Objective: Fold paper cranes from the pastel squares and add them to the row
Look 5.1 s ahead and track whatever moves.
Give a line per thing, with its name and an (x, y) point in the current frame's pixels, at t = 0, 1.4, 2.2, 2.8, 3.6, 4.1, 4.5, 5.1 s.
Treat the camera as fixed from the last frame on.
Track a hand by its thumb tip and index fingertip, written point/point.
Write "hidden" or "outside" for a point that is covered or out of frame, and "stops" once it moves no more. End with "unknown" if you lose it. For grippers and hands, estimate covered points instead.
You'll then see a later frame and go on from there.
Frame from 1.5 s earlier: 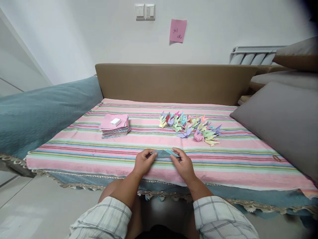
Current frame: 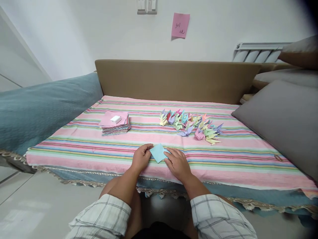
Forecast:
light blue origami paper: (158, 153) (160, 153) (160, 152) (160, 151) (162, 149) (164, 149) stops
left hand: (148, 151)/(153, 145) (155, 153)/(156, 149) (159, 156)/(160, 156) (160, 159)/(159, 151) (161, 155)/(163, 150) (164, 158)/(165, 154) (165, 156)/(165, 154) (163, 155)/(163, 152)
right hand: (165, 159)/(163, 153) (165, 155)/(163, 152) (164, 157)/(163, 150) (165, 156)/(163, 150) (165, 156)/(164, 151) (167, 155)/(167, 153) (169, 155)/(172, 142) (170, 157)/(167, 150)

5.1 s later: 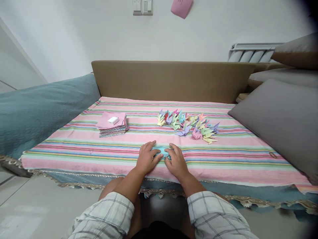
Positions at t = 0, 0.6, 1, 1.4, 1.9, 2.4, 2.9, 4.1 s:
left hand: (162, 155)/(161, 152) (160, 154)/(160, 153) (158, 154)/(158, 153) (157, 154)/(158, 147) (153, 152)/(155, 151) (154, 153)/(159, 150) (161, 163)/(165, 157) (163, 166)/(166, 156)

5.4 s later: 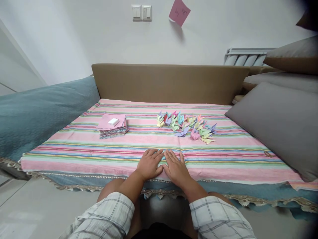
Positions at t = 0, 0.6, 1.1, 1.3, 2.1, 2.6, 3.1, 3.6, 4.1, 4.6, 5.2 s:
left hand: (163, 166)/(166, 153) (163, 166)/(165, 153) (163, 172)/(165, 153) (163, 173)/(165, 153) (160, 171)/(159, 151) (157, 176)/(162, 159) (152, 173)/(155, 156) (164, 166)/(165, 153) (168, 171)/(167, 155) (167, 171)/(167, 156) (159, 166)/(158, 152)
right hand: (165, 164)/(163, 152) (165, 166)/(162, 154) (171, 165)/(170, 156) (169, 162)/(170, 152) (158, 165)/(162, 150) (165, 157)/(163, 147) (168, 156)/(166, 148) (169, 156)/(168, 149) (172, 157)/(167, 151) (168, 157)/(165, 150) (170, 157)/(168, 151)

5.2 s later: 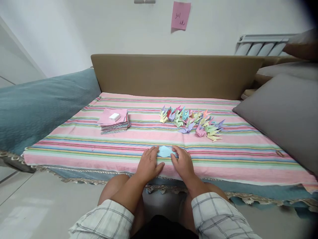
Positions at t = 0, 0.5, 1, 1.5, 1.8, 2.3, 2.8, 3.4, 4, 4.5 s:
left hand: (162, 163)/(161, 148) (162, 157)/(163, 153) (162, 155)/(161, 155) (162, 153)/(160, 155) (161, 153)/(159, 152) (159, 155)/(164, 154) (165, 163)/(170, 158) (171, 165)/(168, 154) (161, 159)/(166, 156) (161, 158)/(165, 155)
right hand: (173, 154)/(171, 147) (168, 157)/(166, 155) (168, 154)/(167, 156) (168, 152)/(169, 154) (169, 153)/(168, 151) (170, 153)/(167, 151) (169, 153)/(168, 151) (171, 155)/(167, 154) stops

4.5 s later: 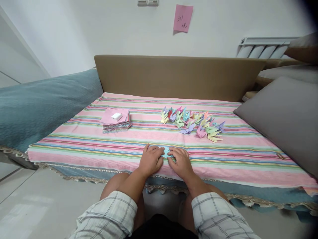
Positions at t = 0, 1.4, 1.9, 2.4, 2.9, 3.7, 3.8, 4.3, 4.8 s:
left hand: (162, 157)/(166, 155) (163, 154)/(163, 153) (162, 153)/(163, 153) (159, 156)/(165, 155) (163, 159)/(166, 156) (164, 155)/(164, 154) (164, 154)/(164, 153) (165, 157)/(163, 148) (164, 155)/(157, 139)
right hand: (170, 157)/(168, 156) (170, 153)/(169, 154) (173, 154)/(169, 149) (173, 155)/(166, 151) (173, 155)/(166, 149) (167, 160)/(165, 152) stops

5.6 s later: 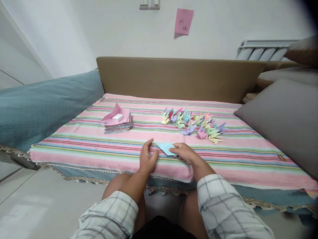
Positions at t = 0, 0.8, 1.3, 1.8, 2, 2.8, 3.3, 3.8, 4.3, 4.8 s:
left hand: (156, 149)/(153, 140) (165, 159)/(170, 152) (165, 158)/(168, 152) (166, 154)/(166, 153) (166, 152)/(164, 153) (163, 152)/(166, 152) (163, 154)/(168, 153) (167, 160)/(173, 156) (170, 162)/(172, 154) (174, 166)/(171, 153)
right hand: (169, 149)/(170, 151) (176, 146)/(177, 146) (173, 155)/(170, 153) (172, 154)/(171, 155) (172, 152)/(172, 154) (171, 151)/(172, 154) (174, 152)/(172, 149) stops

